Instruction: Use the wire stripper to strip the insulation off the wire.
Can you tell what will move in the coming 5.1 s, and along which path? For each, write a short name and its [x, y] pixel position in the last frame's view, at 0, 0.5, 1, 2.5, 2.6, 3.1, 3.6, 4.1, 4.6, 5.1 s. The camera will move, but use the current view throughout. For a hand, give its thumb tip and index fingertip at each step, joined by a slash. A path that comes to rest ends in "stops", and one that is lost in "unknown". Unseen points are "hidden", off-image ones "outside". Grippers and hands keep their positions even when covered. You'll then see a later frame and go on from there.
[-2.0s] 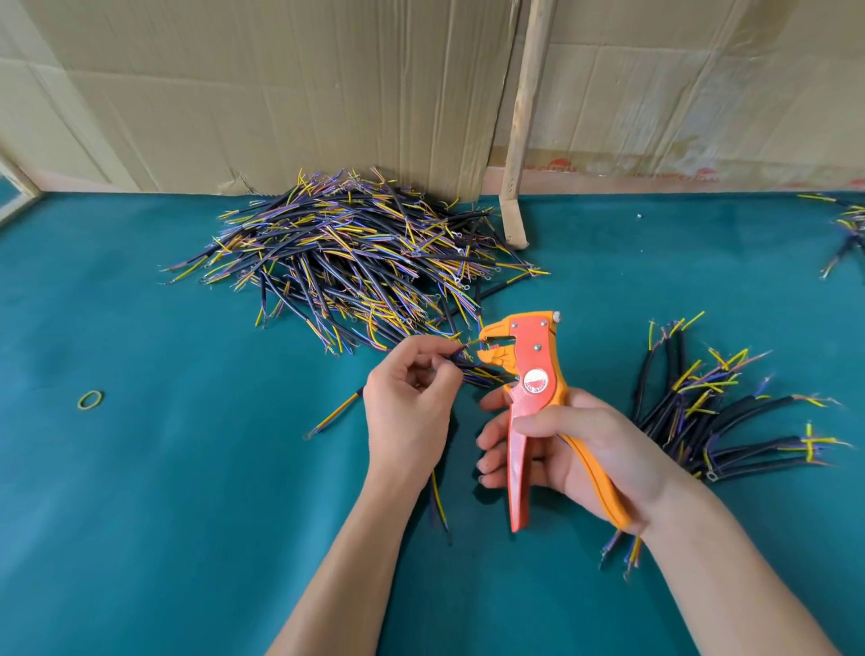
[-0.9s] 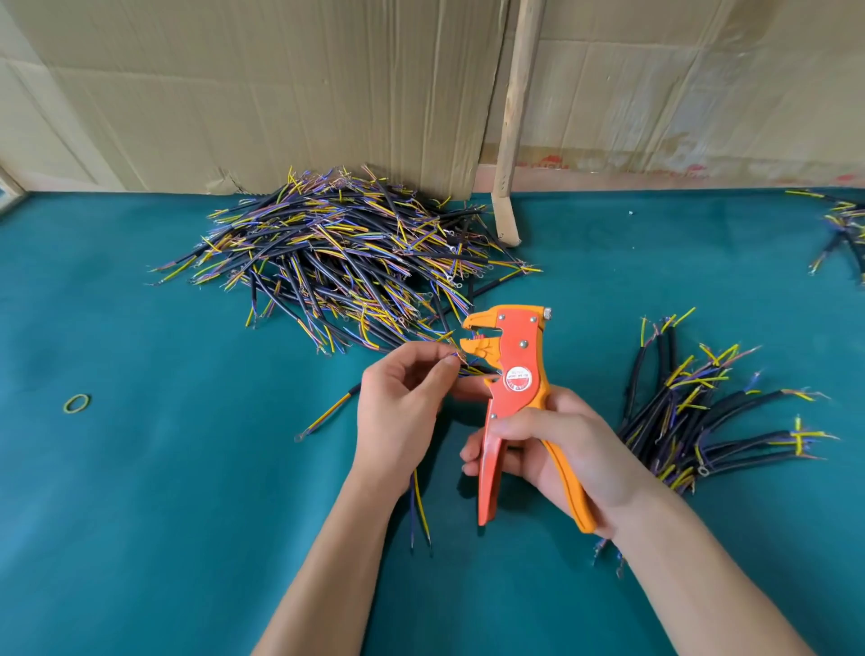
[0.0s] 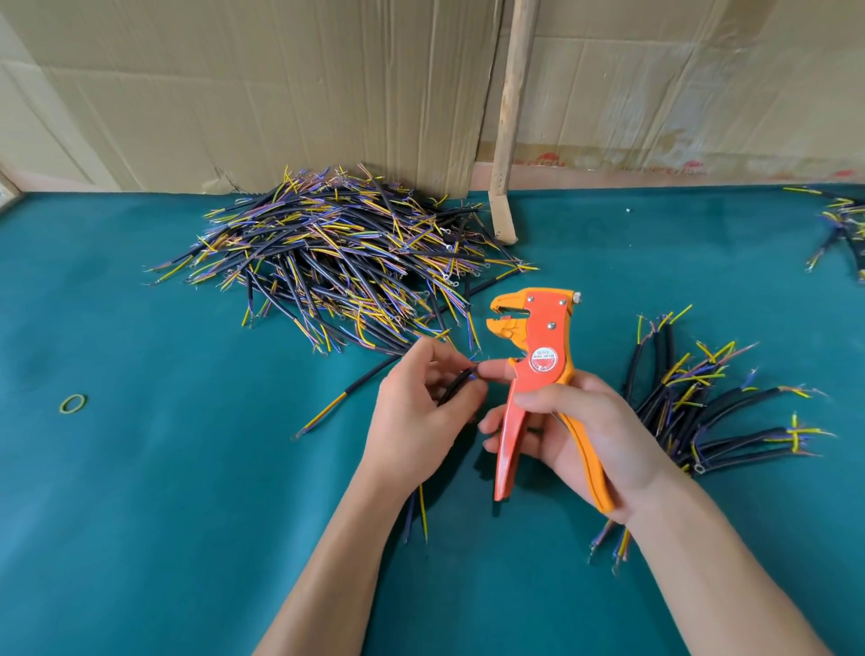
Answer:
orange and red wire stripper: [542, 376] [554, 369] [523, 392] [535, 394] [535, 395] [528, 396] [531, 396] [529, 396] [552, 369] [561, 360]
black cable with yellow and purple leads: [446, 394] [437, 379] [409, 365] [418, 380] [419, 380] [422, 382] [425, 385] [427, 388] [426, 382] [451, 391]
left hand: [478, 386]/[469, 373] [466, 374]/[471, 359] [440, 355]/[444, 338] [439, 368]/[455, 351] [439, 368]/[459, 351] [451, 362]/[462, 362] [450, 360]/[459, 356] [449, 360]/[457, 355] [447, 359]/[458, 348] [469, 377]/[479, 367]
right hand: [512, 401]/[478, 378] [523, 393]/[488, 365] [497, 408]/[462, 390] [499, 413]/[472, 404] [497, 415]/[472, 406] [493, 417]/[469, 407] [492, 416]/[469, 409] [495, 418]/[472, 409] [518, 388]/[493, 365] [520, 387]/[514, 346]

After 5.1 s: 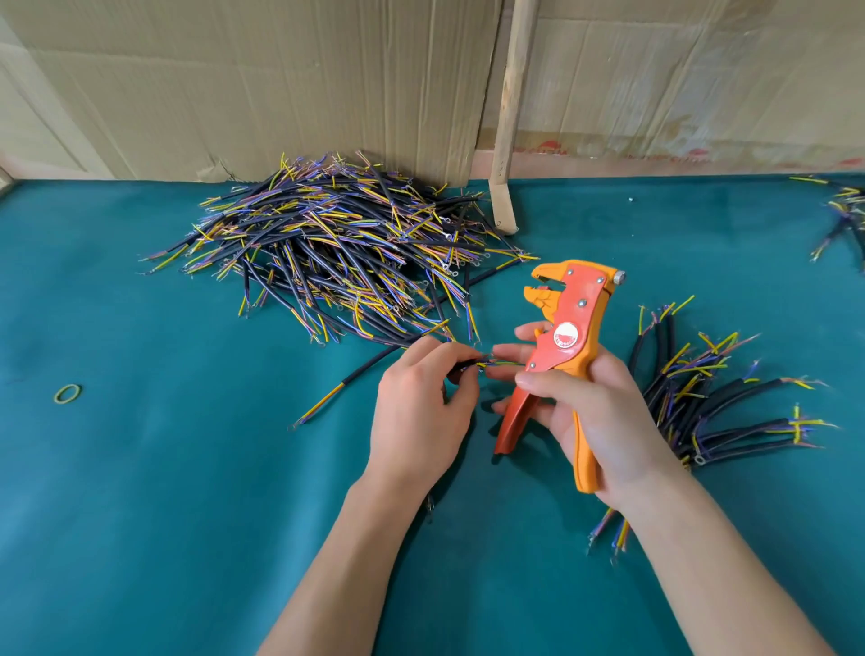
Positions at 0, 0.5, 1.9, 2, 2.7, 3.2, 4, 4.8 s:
orange and red wire stripper: [562, 350] [567, 351] [573, 348] [579, 346] [569, 350] [588, 342] [532, 391] [532, 389]
black cable with yellow and purple leads: [450, 381] [438, 384] [425, 444] [432, 440] [429, 398] [415, 422] [398, 416] [393, 420]
left hand: [468, 367]/[478, 357] [472, 371]/[493, 360] [473, 383]/[491, 377] [474, 385]/[495, 373] [481, 374]/[482, 381] [461, 373]/[487, 370] [441, 359]/[444, 331] [437, 365]/[451, 341]
right hand: [520, 377]/[514, 336] [524, 375]/[513, 338] [533, 367]/[517, 334] [540, 363]/[525, 330] [528, 373]/[514, 338] [547, 362]/[530, 330] [501, 418]/[471, 404] [498, 420]/[474, 398]

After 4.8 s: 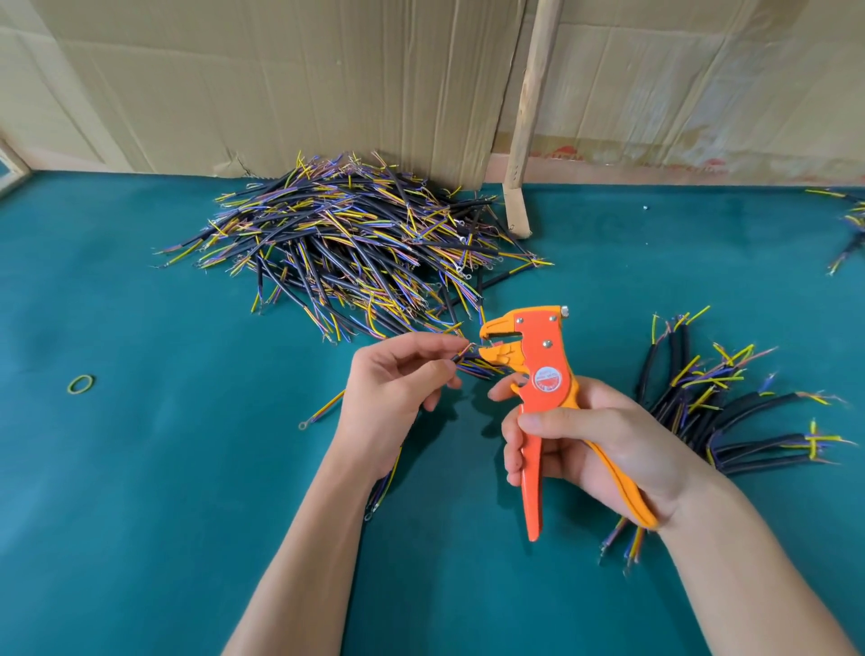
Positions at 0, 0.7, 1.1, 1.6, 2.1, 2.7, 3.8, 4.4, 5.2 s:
orange and red wire stripper: [547, 395] [534, 401] [541, 398] [536, 404] [536, 404] [542, 400] [540, 400] [548, 384] [529, 397]
left hand: [450, 368]/[466, 344] [459, 360]/[457, 355] [452, 365]/[461, 356] [451, 361]/[458, 352] [460, 371]/[452, 362] [459, 369]/[449, 361] [459, 370]/[450, 365] [447, 354]/[450, 351] [444, 359]/[461, 356]
right hand: [513, 426]/[488, 402] [500, 434]/[475, 410] [508, 428]/[481, 406] [505, 439]/[481, 413] [504, 432]/[481, 415] [503, 417]/[480, 414] [499, 415]/[477, 410] [515, 408]/[500, 405] [488, 421]/[479, 422]

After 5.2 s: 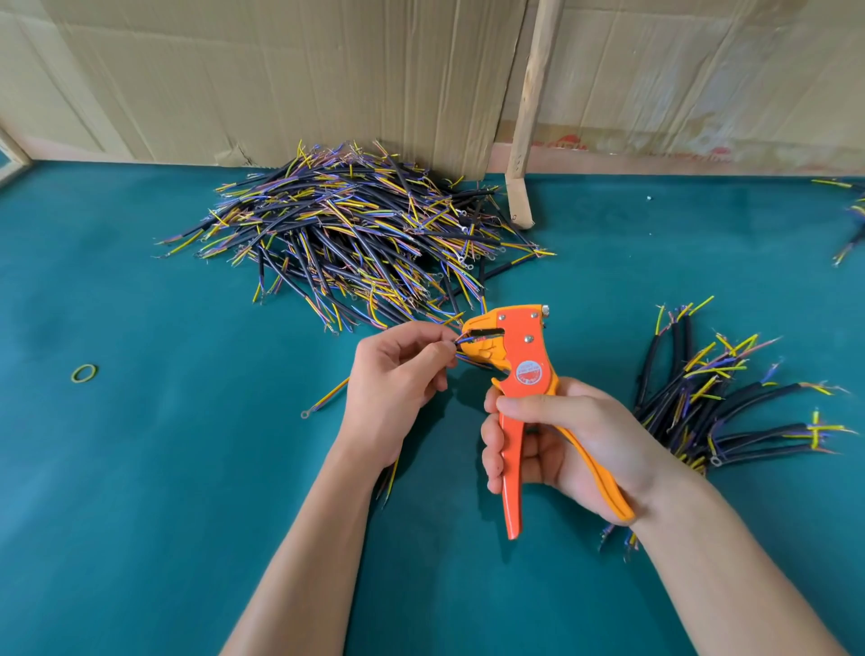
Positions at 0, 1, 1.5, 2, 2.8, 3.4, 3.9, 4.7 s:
orange and red wire stripper: [530, 385] [530, 383] [527, 384] [534, 373] [554, 351] [534, 364] [537, 376] [549, 360]
black cable with yellow and purple leads: [408, 411] [411, 408] [414, 410] [418, 406] [432, 380] [420, 400] [408, 409] [406, 414]
left hand: [446, 348]/[463, 345] [451, 337]/[456, 340] [448, 343]/[452, 345] [442, 343]/[446, 344] [472, 352]/[470, 353] [461, 345]/[465, 346] [456, 342]/[455, 344] [465, 354]/[460, 352]
right hand: [489, 409]/[480, 410] [488, 395]/[489, 408] [481, 400]/[480, 407] [522, 412]/[486, 364] [525, 384]/[520, 329] [512, 393]/[492, 348] [526, 403]/[490, 374] [526, 386]/[501, 351]

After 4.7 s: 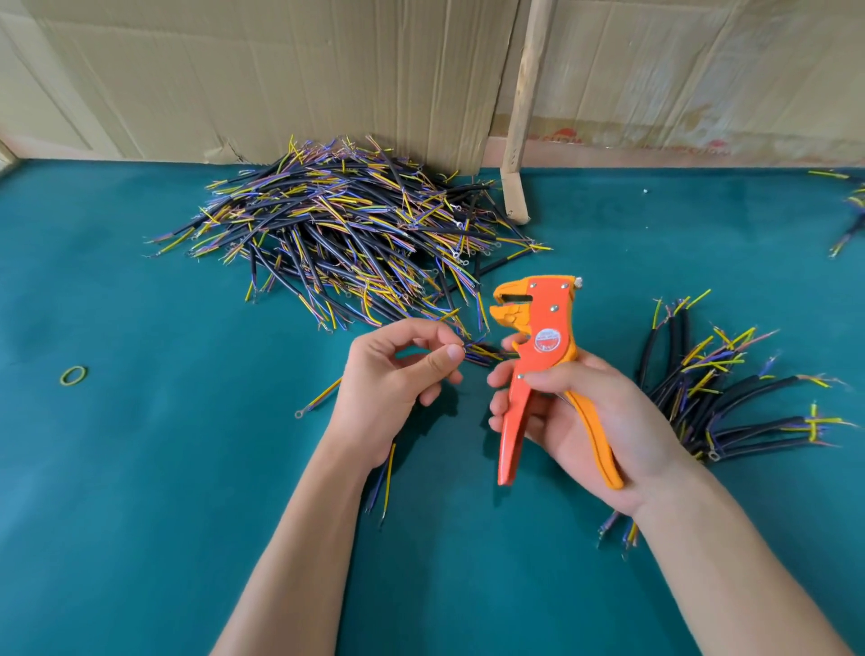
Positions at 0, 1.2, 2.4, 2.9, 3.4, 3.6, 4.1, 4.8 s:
orange and red wire stripper: [546, 356] [529, 381] [536, 384] [537, 384] [536, 383] [534, 383] [536, 382] [575, 350]
black cable with yellow and purple leads: [403, 413] [406, 409] [404, 413] [405, 413] [404, 411] [404, 413] [405, 413] [416, 400]
right hand: [523, 382]/[497, 347] [509, 419]/[479, 384] [506, 415]/[480, 389] [505, 410]/[480, 389] [503, 409]/[478, 389] [506, 410]/[478, 390] [499, 406]/[478, 393] [533, 377]/[509, 365]

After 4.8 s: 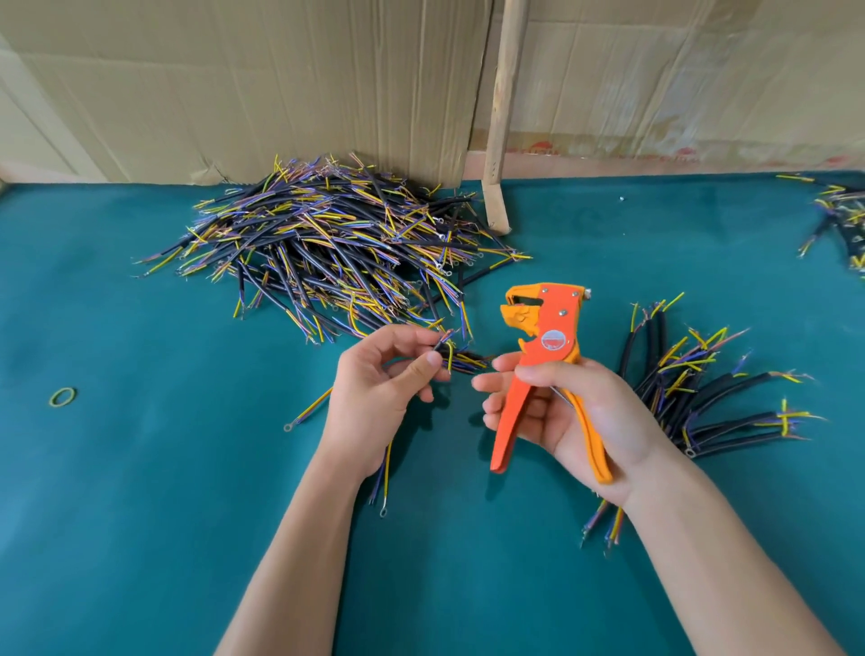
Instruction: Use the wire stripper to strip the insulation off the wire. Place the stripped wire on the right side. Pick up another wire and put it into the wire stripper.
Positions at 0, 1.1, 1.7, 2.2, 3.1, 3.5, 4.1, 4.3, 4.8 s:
orange and red wire stripper: [551, 354] [698, 316] [577, 349] [648, 340] [561, 345] [561, 342] [600, 328] [598, 329] [541, 362]
black cable with yellow and purple leads: [401, 408] [515, 407] hidden hidden hidden hidden hidden hidden hidden
black cable with yellow and purple leads: hidden hidden hidden [434, 254] [433, 352] [442, 366] [434, 355] [432, 358] [412, 353]
left hand: [436, 359]/[437, 347] [548, 351]/[545, 356] [440, 291]/[453, 273] [441, 254]/[455, 253] [438, 342]/[446, 342] [457, 371]/[468, 364] [465, 438]/[471, 432] [398, 373]/[428, 382] [400, 288]/[423, 280]
right hand: [512, 382]/[490, 371] [659, 317]/[605, 292] [539, 360]/[539, 348] [601, 346]/[603, 342] [528, 372]/[500, 348] [526, 366]/[507, 339] [568, 345]/[545, 322] [572, 347]/[541, 324] [521, 411]/[487, 386]

